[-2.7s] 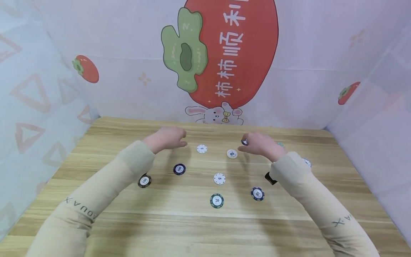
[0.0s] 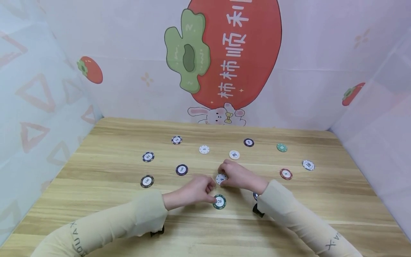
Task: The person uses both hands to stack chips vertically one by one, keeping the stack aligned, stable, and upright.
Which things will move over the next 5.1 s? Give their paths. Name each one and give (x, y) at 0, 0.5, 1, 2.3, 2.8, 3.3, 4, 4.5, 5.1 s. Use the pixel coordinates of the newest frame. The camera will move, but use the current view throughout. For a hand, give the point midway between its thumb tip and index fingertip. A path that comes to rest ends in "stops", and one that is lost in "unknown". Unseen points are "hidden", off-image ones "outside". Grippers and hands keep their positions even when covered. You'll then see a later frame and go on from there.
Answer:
white poker chip marked 5: (221, 179) (221, 180) (221, 181) (226, 187) (227, 195) (224, 200) (220, 200) stops
left hand: (213, 195) (215, 201) stops
right hand: (217, 179) (218, 181) (218, 182) (225, 184) (226, 191) (223, 196) (221, 198) (222, 195) (233, 196)

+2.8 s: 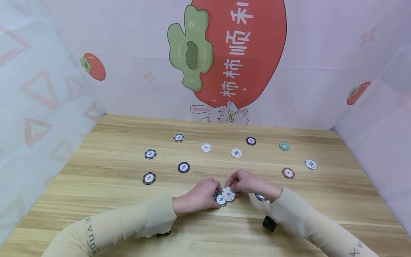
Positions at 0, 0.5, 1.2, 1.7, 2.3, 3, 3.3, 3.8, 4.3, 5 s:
white poker chip marked 5: (229, 194) (225, 198) (221, 199) stops
blue poker chip marked 10: (261, 196) (261, 196) (261, 196) (261, 196) (261, 196) (261, 196) (261, 193) (260, 193) (262, 195) (251, 196)
right hand: (227, 190) (224, 194) (222, 196) (224, 194) (234, 195) (250, 195) (254, 196) (254, 195) (256, 197) (247, 194)

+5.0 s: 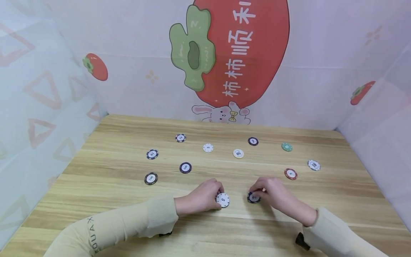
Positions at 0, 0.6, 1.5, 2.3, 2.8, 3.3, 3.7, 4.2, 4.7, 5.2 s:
blue poker chip marked 10: (254, 197) (241, 195) (230, 198) (225, 199) stops
right hand: (249, 194) (239, 192) (231, 195) (225, 197) (224, 197) (225, 196) (234, 187) (251, 182) (268, 176) (280, 176)

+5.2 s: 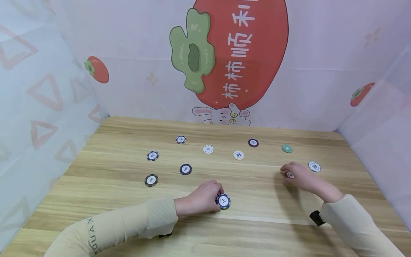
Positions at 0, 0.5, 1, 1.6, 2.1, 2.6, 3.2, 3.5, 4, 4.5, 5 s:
red poker chip marked 5: (290, 175) (291, 175) (291, 175) (289, 176) (284, 179) (277, 182) (268, 186) (264, 188) (255, 190) (246, 190) (236, 193)
right hand: (280, 178) (285, 178) (286, 177) (284, 175) (278, 179) (270, 182) (263, 184) (260, 184) (254, 187) (244, 188) (235, 190)

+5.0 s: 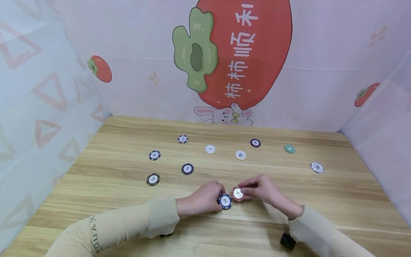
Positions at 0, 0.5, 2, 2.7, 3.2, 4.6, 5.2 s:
red poker chip marked 5: (238, 193) (232, 197) (226, 200) stops
right hand: (237, 191) (230, 194) (225, 197) (243, 184) (259, 179) (304, 165) (313, 167)

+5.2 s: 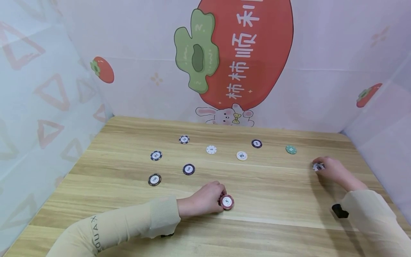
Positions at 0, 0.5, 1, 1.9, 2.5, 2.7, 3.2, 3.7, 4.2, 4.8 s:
white poker chip marked 10: (319, 167) (319, 166) (318, 168) (306, 172) (296, 178) (293, 180) (286, 184) (278, 187) (270, 188) (261, 187)
right hand: (315, 168) (316, 167) (314, 167) (303, 171) (292, 175) (289, 178) (281, 181) (275, 184) (269, 185) (259, 184)

